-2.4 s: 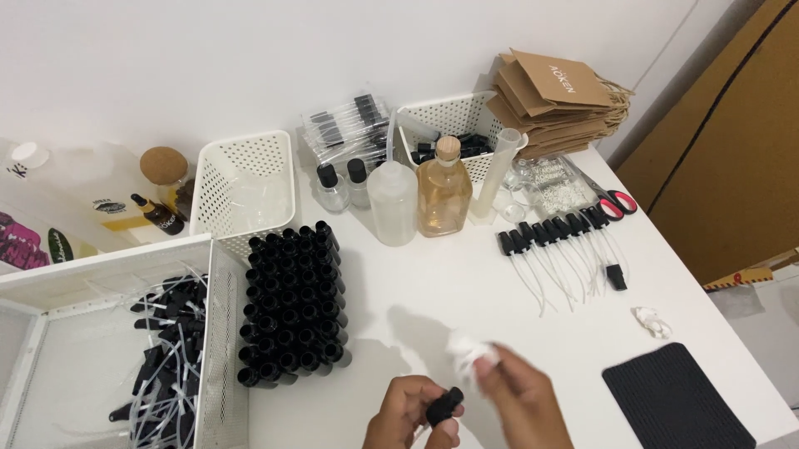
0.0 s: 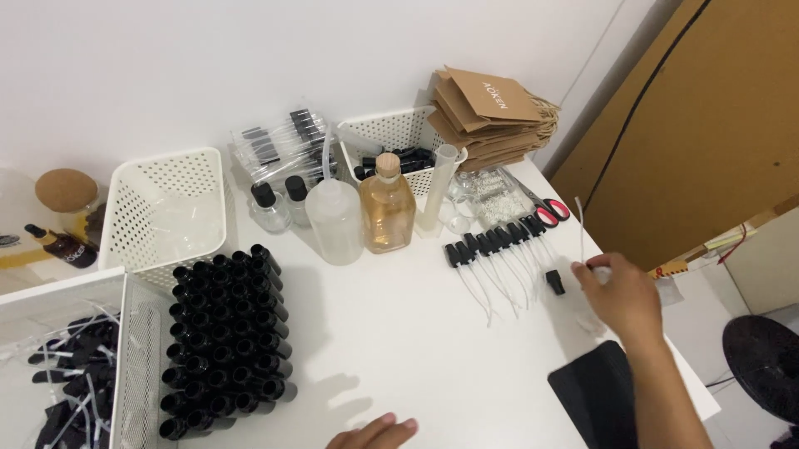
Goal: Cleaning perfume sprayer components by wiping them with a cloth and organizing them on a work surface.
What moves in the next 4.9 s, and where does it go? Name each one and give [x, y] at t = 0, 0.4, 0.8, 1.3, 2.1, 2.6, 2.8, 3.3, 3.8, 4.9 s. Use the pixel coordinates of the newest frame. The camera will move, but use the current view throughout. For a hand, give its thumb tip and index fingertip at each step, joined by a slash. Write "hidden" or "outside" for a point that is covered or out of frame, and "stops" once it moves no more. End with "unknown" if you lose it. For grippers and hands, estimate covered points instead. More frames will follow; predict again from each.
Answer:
crumpled white wiping tissue: hidden hidden hidden [532, 315] [527, 347] [417, 418] [400, 448] [423, 442] [447, 399] outside
black sprayer with dip tube: [591, 272] [567, 270] stops
black sprayer with dip tube: hidden hidden hidden hidden outside [379, 428] [394, 425] [309, 399] [344, 415] [325, 438]
left hand: outside/[416, 430] outside/[391, 424] outside/[380, 427] outside/[27, 415] outside [382, 424]/[380, 400] [390, 422]/[392, 407] [298, 392]/[285, 373] [342, 409]/[327, 390] [291, 416]/[363, 439]
right hand: [577, 265]/[589, 271] [563, 258]/[562, 259] [573, 252]/[569, 245] [545, 329]/[534, 295] [538, 357]/[528, 323] [427, 416]/[400, 370] [410, 439]/[394, 426] [419, 432]/[408, 444] [460, 396]/[435, 364] [403, 448]/outside

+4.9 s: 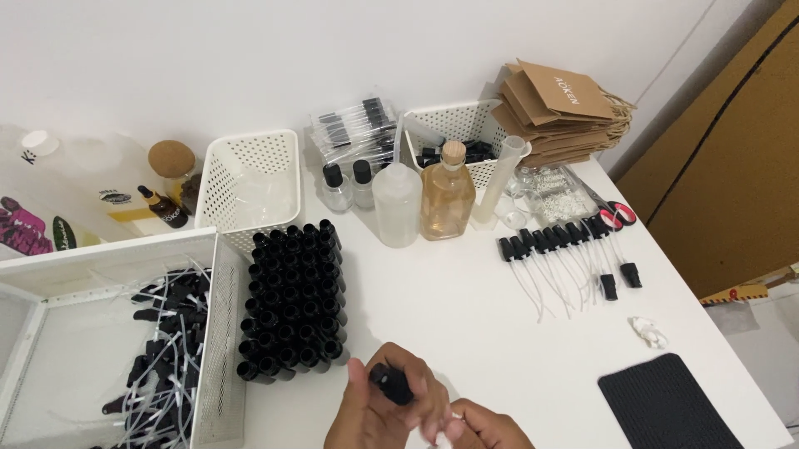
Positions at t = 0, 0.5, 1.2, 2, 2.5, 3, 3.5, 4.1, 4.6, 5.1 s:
crumpled white wiping tissue: [431, 439] [549, 360] [538, 366] [560, 422] [576, 394] [588, 372] [598, 355] [594, 369] [520, 346] [478, 381]
black sprayer with dip tube: [392, 383] [476, 414] [499, 428] [505, 380] [645, 276] [623, 276] stops
black sprayer with dip tube: hidden hidden hidden hidden hidden hidden [142, 320] [79, 347] [305, 368] [426, 385]
left hand: [360, 362]/[422, 393] [483, 420]/[480, 420] [505, 427]/[499, 427] [552, 402]/[546, 392] [309, 401]/[345, 408] unknown
right hand: [446, 420]/[437, 439] [558, 356]/[544, 331] [555, 354]/[530, 337] [551, 418]/[521, 413] [645, 282]/[650, 295] [630, 277]/[640, 284] [593, 345]/[585, 325] [594, 360]/[580, 345] [536, 354]/[524, 320] [494, 393]/[481, 346]

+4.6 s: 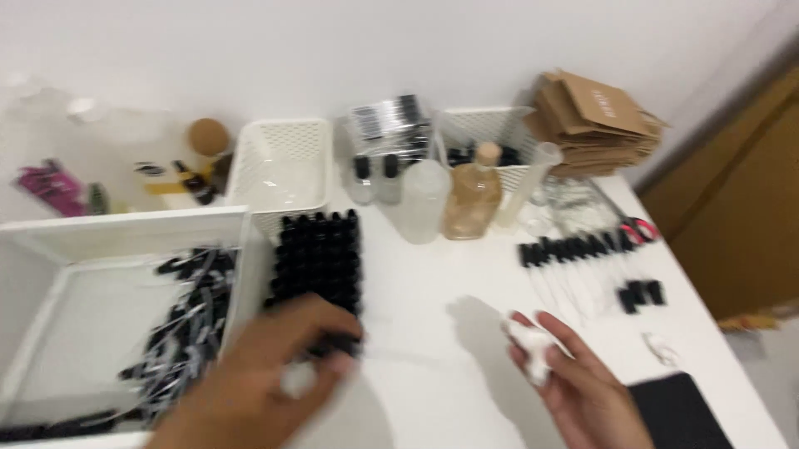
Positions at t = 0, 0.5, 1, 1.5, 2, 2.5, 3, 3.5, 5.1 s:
crumpled white wiping tissue: [533, 348] [495, 375] [471, 368] [473, 376] [485, 385] [481, 412] [466, 414] [602, 381] hidden
black sprayer with dip tube: [335, 344] [444, 374] [419, 385] [430, 388] [441, 370] [400, 336] [423, 333] [492, 409] [643, 306]
left hand: [340, 360]/[353, 339] [495, 379]/[472, 392] [460, 376]/[458, 386] [481, 381]/[472, 384] [469, 363]/[446, 371] [427, 307]/[409, 336] [400, 317]/[443, 345] [501, 424]/[492, 418] [525, 408]/[534, 369]
right hand: [549, 357]/[538, 323] [510, 388]/[499, 342] [473, 387]/[475, 382] [480, 388]/[489, 370] [487, 391]/[474, 376] [480, 401]/[471, 409] [474, 405]/[472, 425] [616, 381]/[580, 374] [651, 332]/[649, 329]

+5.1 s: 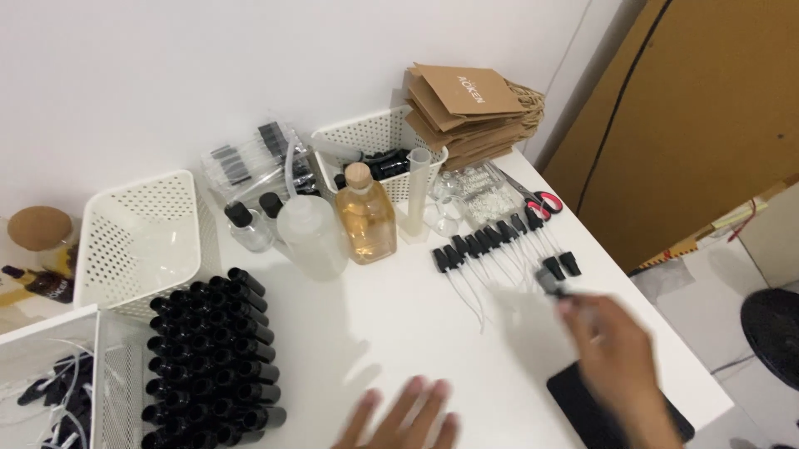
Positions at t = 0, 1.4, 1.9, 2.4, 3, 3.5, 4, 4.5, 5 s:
crumpled white wiping tissue: hidden hidden [525, 362] outside outside [403, 427] outside outside outside
left hand: outside/[440, 409] outside/[13, 388] outside unknown

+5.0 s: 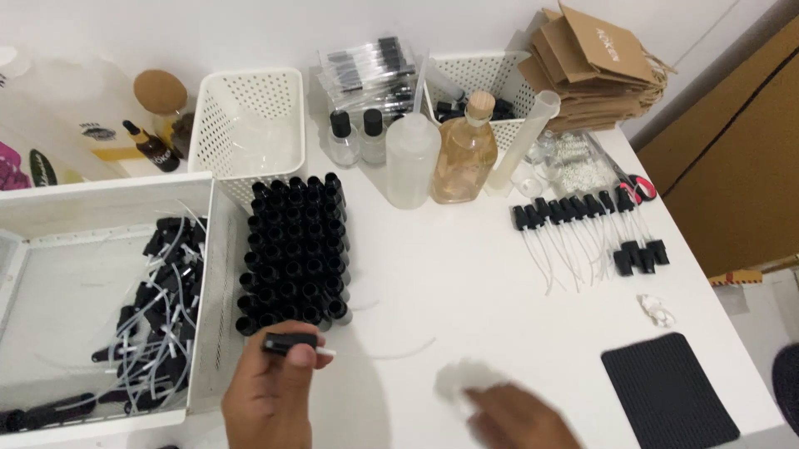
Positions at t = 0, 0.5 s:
black sprayer with dip tube: [291, 343] [337, 337]
left hand: [304, 341]/[311, 334] [353, 341]/[356, 327]

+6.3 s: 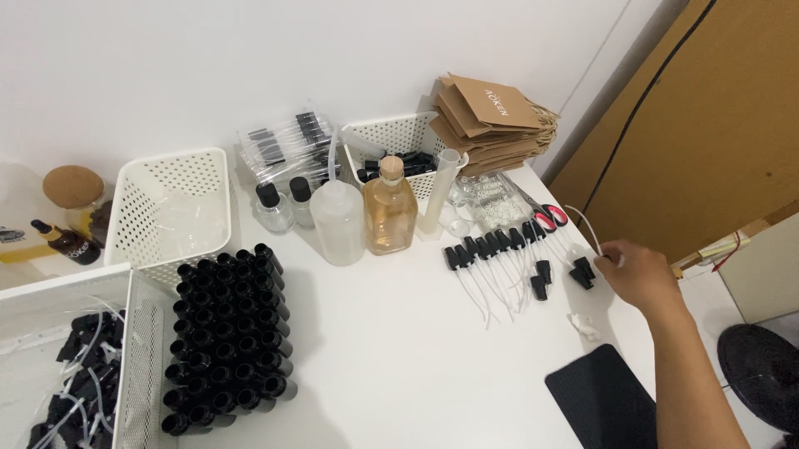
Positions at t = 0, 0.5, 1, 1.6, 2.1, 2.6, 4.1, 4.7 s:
crumpled white wiping tissue: hidden hidden hidden hidden [548, 370] [470, 412] [378, 444] [378, 447]
black sprayer with dip tube: [612, 261] [565, 268] stops
black sprayer with dip tube: hidden hidden hidden [43, 445] outside [210, 399] [352, 422] [370, 411]
right hand: [599, 260]/[600, 255] [577, 264]/[568, 254] [585, 264]/[580, 248] [565, 289]/[561, 270] [530, 370]/[513, 344] [444, 420]/[422, 393] [390, 436]/[380, 416] [380, 422]/[377, 406]

